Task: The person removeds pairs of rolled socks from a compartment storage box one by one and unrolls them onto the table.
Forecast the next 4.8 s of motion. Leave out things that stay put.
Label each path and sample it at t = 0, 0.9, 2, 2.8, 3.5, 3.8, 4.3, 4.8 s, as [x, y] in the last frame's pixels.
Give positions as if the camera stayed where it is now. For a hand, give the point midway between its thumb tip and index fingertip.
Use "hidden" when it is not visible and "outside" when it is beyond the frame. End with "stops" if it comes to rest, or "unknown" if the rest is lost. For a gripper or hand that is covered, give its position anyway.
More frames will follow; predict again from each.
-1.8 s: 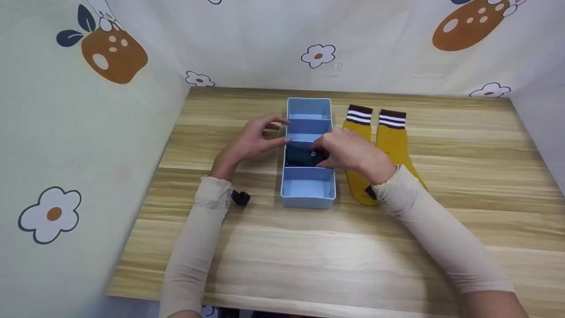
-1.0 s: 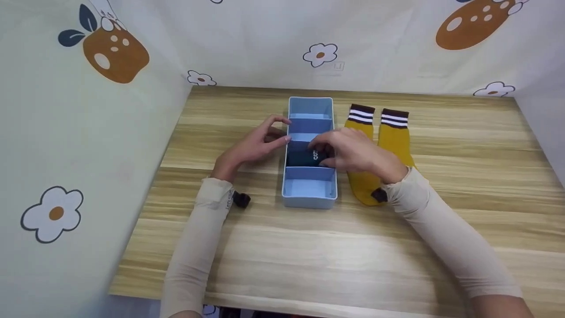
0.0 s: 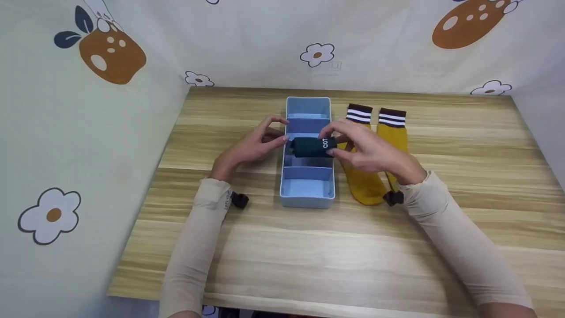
dark green sock: [313, 147] [359, 146] [425, 149] [436, 154] [445, 156] [446, 156] [440, 152] [436, 147]
dark green sock: [313, 148] [358, 150] [424, 156] [436, 161] [442, 161] [442, 161] [438, 160] [435, 159]
left hand: [284, 133] [285, 133] [354, 107] [409, 149] [429, 167] [429, 164] [422, 149] [418, 144]
right hand: [321, 149] [368, 145] [434, 146] [444, 155] [438, 159] [438, 158] [435, 151] [440, 144]

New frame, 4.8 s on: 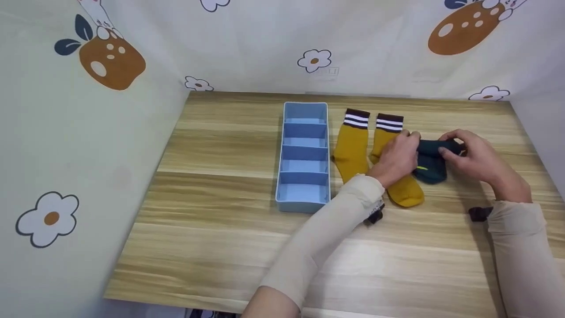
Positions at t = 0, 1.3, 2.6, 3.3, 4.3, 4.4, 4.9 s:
dark green sock: [433, 153] [444, 161] [443, 161] [441, 166] [439, 165] stops
dark green sock: [432, 164] [444, 172] [442, 173] [441, 172] [440, 167] stops
left hand: [415, 150] [426, 158] [426, 154] [426, 149] [418, 142] [416, 142] [416, 155]
right hand: [436, 150] [440, 157] [450, 144] [444, 149] [438, 135] stops

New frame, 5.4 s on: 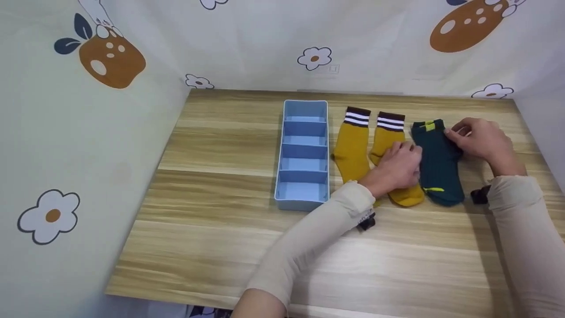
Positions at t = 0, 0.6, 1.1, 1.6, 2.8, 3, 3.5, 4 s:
dark green sock: [439, 163] [442, 163] [442, 164] [451, 160] [460, 156] [460, 157] [466, 159] [472, 162]
left hand: [416, 165] [425, 177] [429, 178] [434, 180] [434, 183] [433, 180] [431, 182] [427, 182]
right hand: [445, 136] [445, 148] [445, 150] [464, 144] [461, 158] [460, 163] [469, 167] [469, 163]

